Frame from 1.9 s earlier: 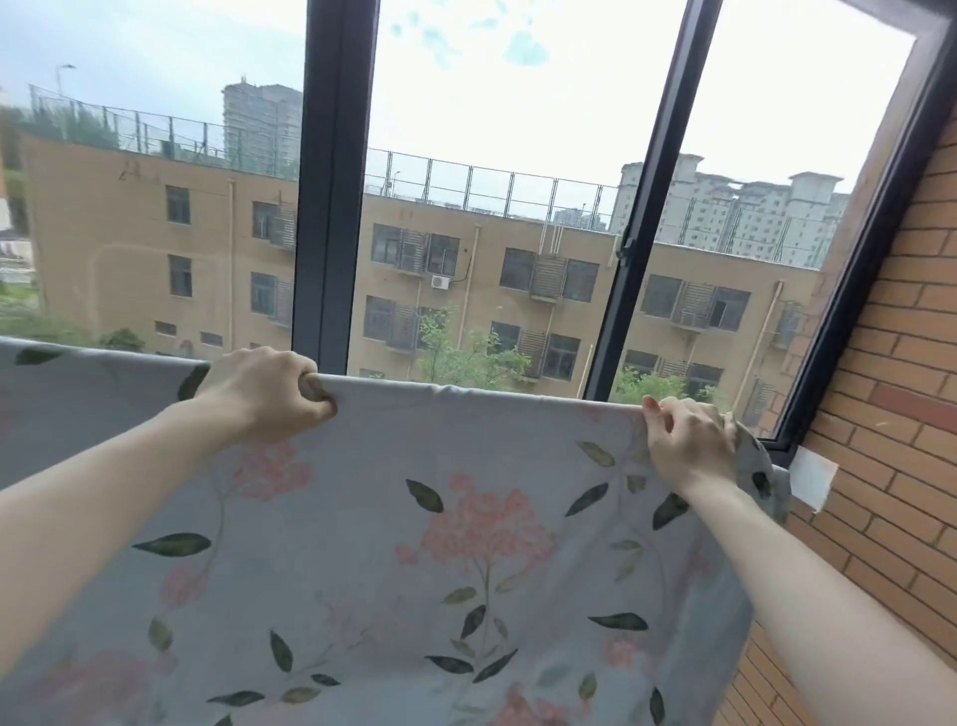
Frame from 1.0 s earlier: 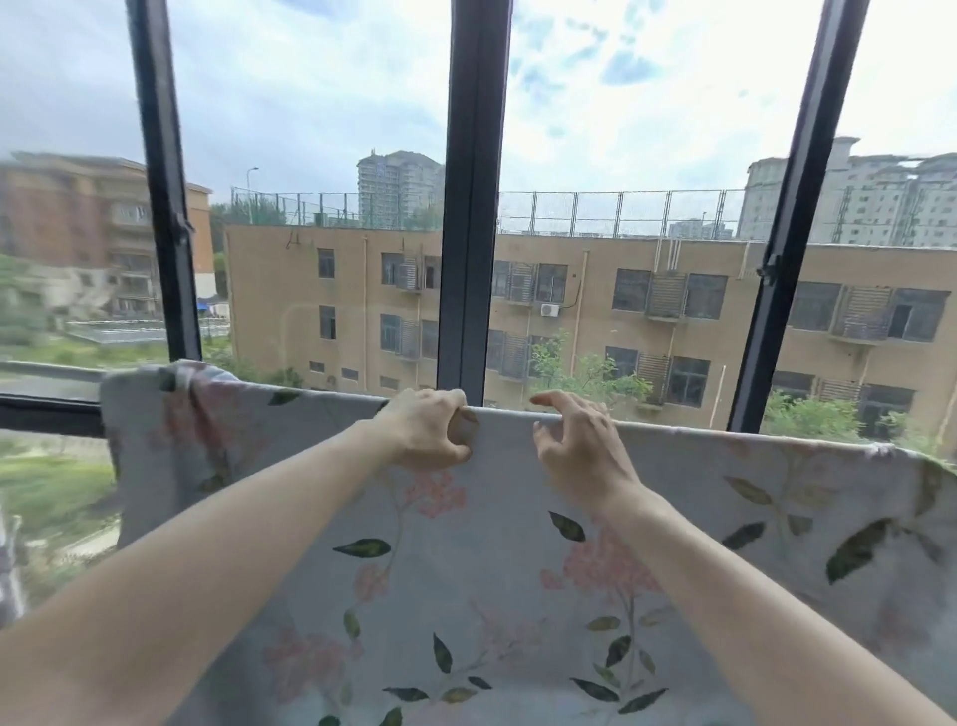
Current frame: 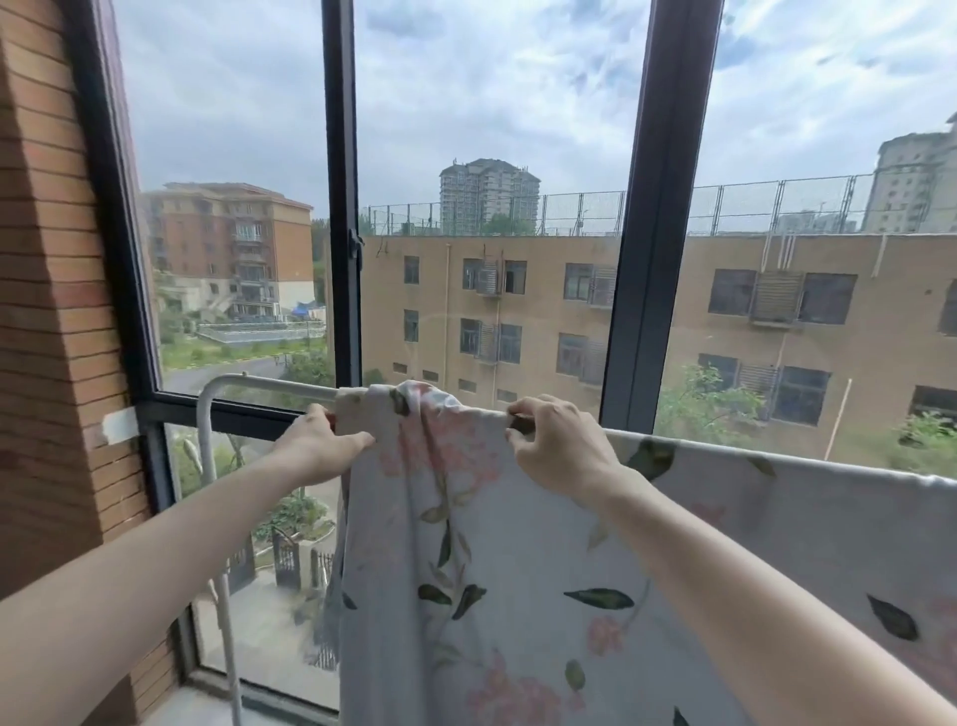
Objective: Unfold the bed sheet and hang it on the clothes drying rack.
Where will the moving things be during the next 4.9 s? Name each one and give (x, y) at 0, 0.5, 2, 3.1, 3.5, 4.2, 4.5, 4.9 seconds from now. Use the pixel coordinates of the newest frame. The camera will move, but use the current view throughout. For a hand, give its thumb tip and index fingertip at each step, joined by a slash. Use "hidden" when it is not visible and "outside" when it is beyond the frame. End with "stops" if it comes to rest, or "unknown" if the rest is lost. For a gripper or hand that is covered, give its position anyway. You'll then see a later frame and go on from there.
grey floral bed sheet: (643, 606) (581, 554) (453, 536) (427, 524) (416, 538) (405, 536) stops
left hand: (373, 430)/(331, 421) (380, 423)/(381, 430) (339, 402)/(337, 404) (282, 328)/(277, 342) (307, 356)/(296, 367) (331, 379)/(337, 397) (318, 345)/(314, 366) (322, 361)/(348, 374)
right hand: (513, 427)/(506, 416) (450, 402)/(451, 409) (463, 384)/(470, 399) (411, 371)/(426, 386) (404, 390)/(424, 410) (440, 384)/(463, 427) (436, 385)/(451, 428) (449, 387)/(462, 431)

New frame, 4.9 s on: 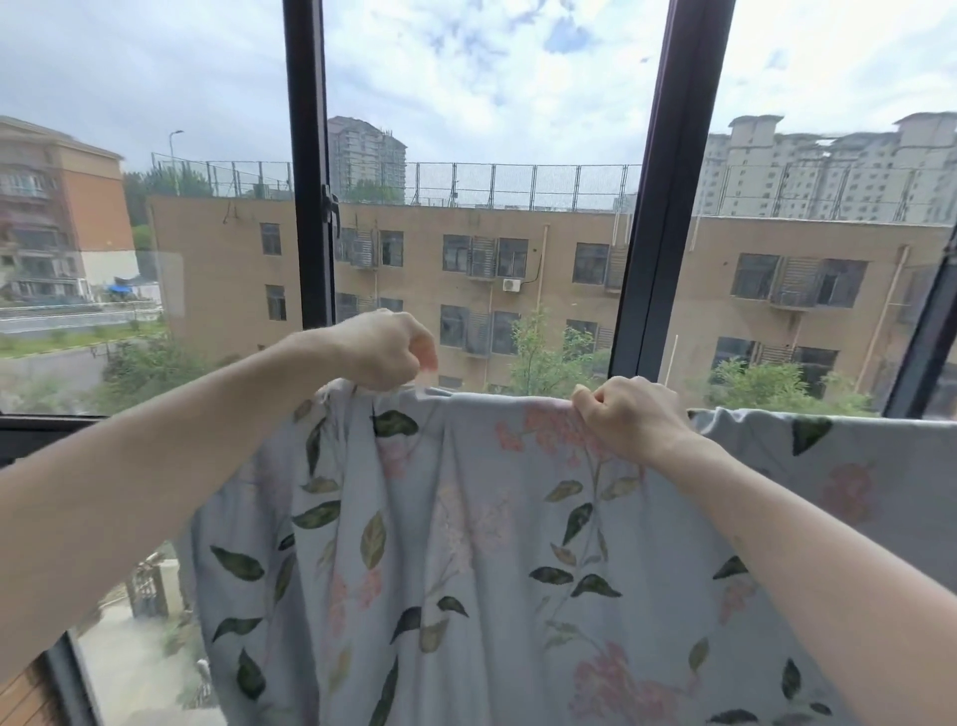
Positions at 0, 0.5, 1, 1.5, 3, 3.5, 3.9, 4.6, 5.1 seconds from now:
grey floral bed sheet: (576, 561) (577, 574) (577, 572) (591, 575) (398, 686) outside outside (438, 685) (381, 689)
left hand: (404, 359)/(436, 373) (457, 401)/(408, 419) (457, 378)/(394, 419) (458, 372)/(412, 423) (185, 462)/(204, 484) (115, 506)/(152, 521) (97, 413)/(68, 469) (235, 399)/(210, 422) (256, 447)/(214, 471)
right hand: (580, 380)/(616, 430) (575, 380)/(605, 432) (583, 382)/(607, 436) (595, 386)/(617, 440) (386, 402)/(426, 439) (386, 420)/(417, 478) (394, 404)/(428, 457) (404, 403)/(410, 438) (387, 394)/(402, 431)

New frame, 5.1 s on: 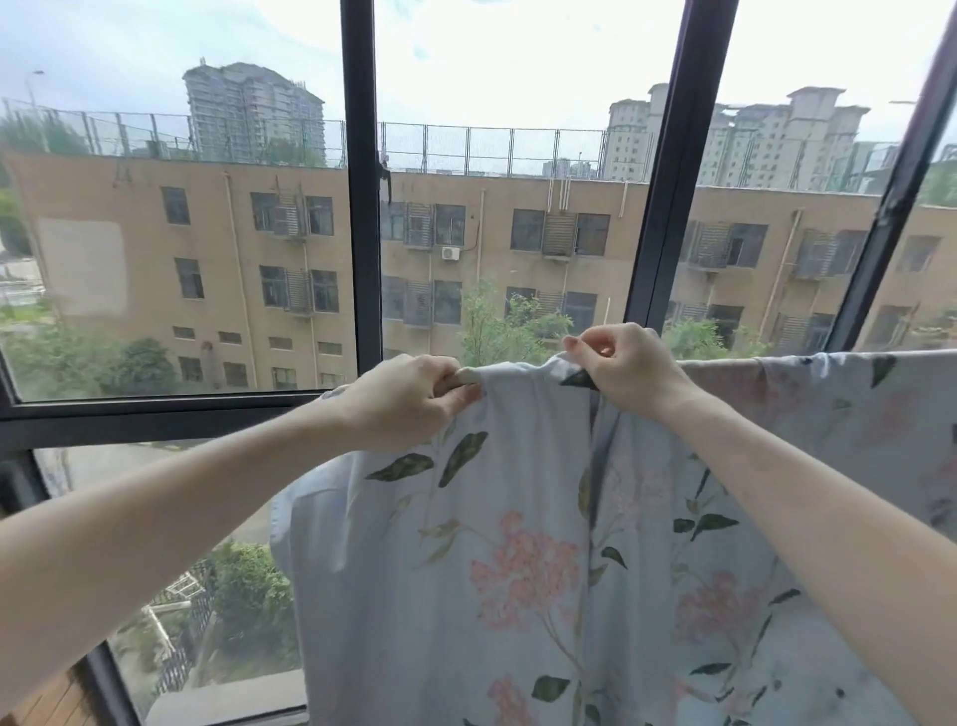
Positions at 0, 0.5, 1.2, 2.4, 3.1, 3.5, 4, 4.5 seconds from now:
grey floral bed sheet: (628, 546) (636, 529) (628, 535) (629, 525) (644, 521) (633, 525) (656, 532) (670, 534)
left hand: (477, 386)/(440, 409) (471, 361)/(433, 408) (412, 385)/(400, 418) (509, 322)/(500, 356) (532, 381)/(489, 392) (503, 378)/(458, 392) (512, 365)/(471, 378) (606, 379)/(562, 386)
right hand: (567, 337)/(574, 368) (583, 319)/(577, 337) (522, 375)/(538, 379) (549, 366)/(551, 376) (638, 339)/(669, 393) (624, 334)/(649, 393) (640, 338)/(644, 391) (647, 343)/(657, 395)

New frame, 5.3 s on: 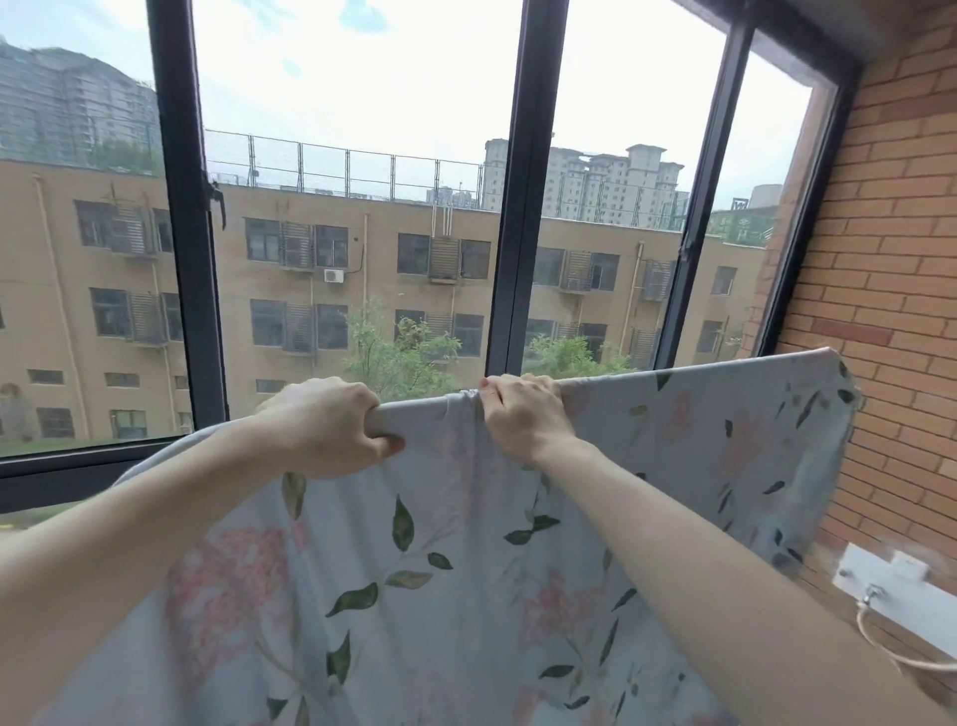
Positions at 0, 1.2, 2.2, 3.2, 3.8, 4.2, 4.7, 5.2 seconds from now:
grey floral bed sheet: (501, 561) (652, 516) (722, 465) (774, 437) (775, 432) (766, 431) (786, 423) (770, 434)
left hand: (403, 436)/(368, 433) (686, 417)/(669, 360) (792, 388)/(777, 358) (811, 374)/(797, 365) (819, 370)/(788, 372) (799, 347)/(766, 371) (779, 341)/(773, 361) (761, 368)/(744, 373)
right hand: (487, 379)/(485, 414) (770, 423)/(768, 391) (886, 407)/(884, 382) (844, 361)/(840, 365) (813, 318)/(805, 319) (795, 342)/(793, 344) (812, 336)/(831, 354) (809, 338)/(828, 360)

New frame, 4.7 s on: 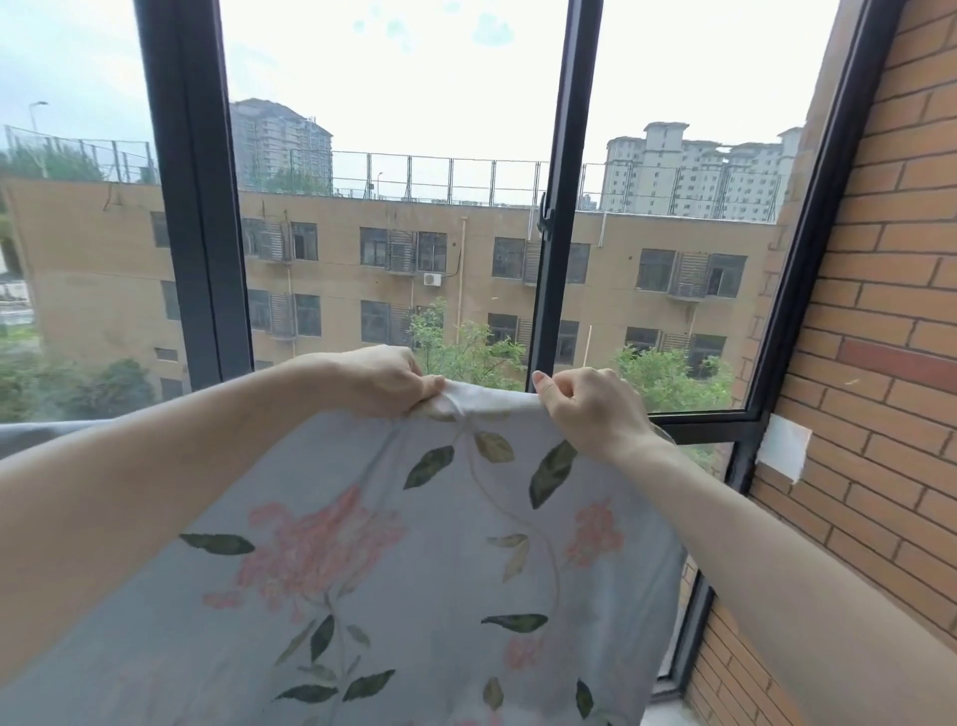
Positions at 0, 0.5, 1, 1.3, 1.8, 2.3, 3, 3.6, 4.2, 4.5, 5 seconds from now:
grey floral bed sheet: (359, 561) (363, 574) (359, 573) (353, 586) (346, 601) (349, 628) (338, 649) (277, 656) (295, 628) (310, 640) (285, 709)
left hand: (442, 378)/(410, 418) (449, 427)/(423, 434) (494, 420)/(453, 441) (488, 417)/(448, 440) (486, 422)/(445, 442) (508, 439)/(442, 462) (489, 446)/(441, 473) (330, 439)/(318, 451) (351, 409)/(339, 412) (368, 421)/(359, 439) (374, 446)/(325, 482)
right hand: (542, 370)/(576, 413) (553, 375)/(578, 426) (614, 413)/(605, 406) (642, 485)/(637, 484) (631, 472)/(625, 482) (663, 485)/(651, 481) (563, 437)/(568, 475) (440, 429)/(466, 472) (473, 422)/(492, 462) (498, 421)/(541, 465) (532, 450)/(532, 437)

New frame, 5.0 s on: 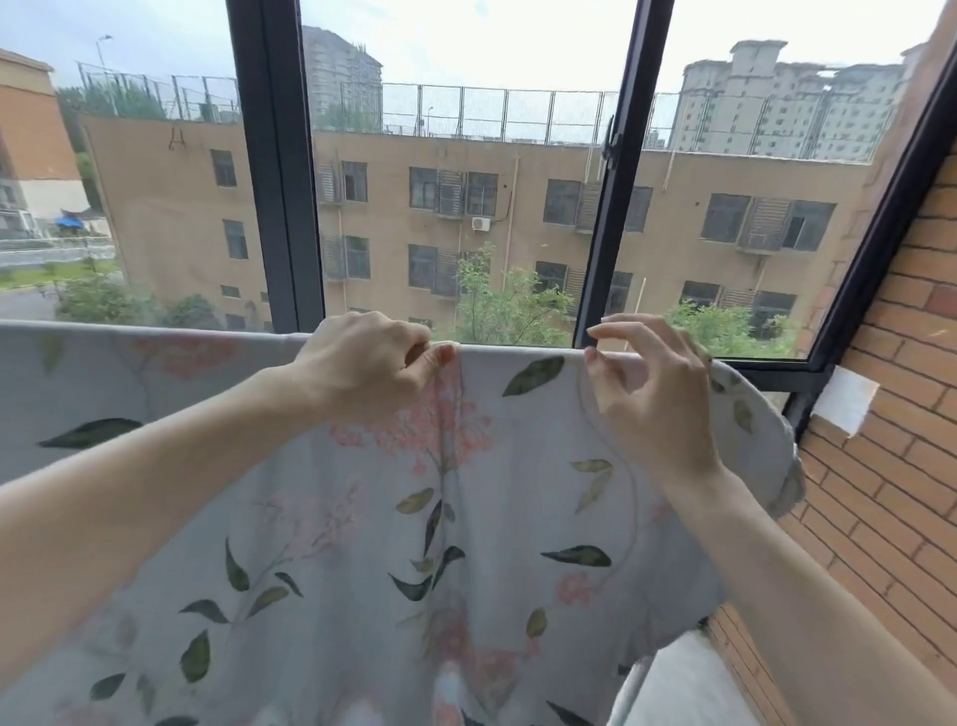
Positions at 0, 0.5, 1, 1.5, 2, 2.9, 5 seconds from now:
grey floral bed sheet: (381, 531) (406, 529) (398, 516) (390, 488) (380, 503) (414, 487) (445, 504)
left hand: (449, 339)/(407, 368) (453, 340)/(402, 372) (444, 342)/(400, 367) (449, 322)/(396, 364) (439, 321)/(401, 369) (535, 347)/(470, 373) (513, 334)/(468, 378)
right hand: (591, 350)/(591, 339) (682, 430)/(755, 403) (737, 361)/(722, 357) (686, 204)/(666, 208) (607, 372)/(602, 371) (628, 282)/(625, 292) (680, 346)/(677, 346)

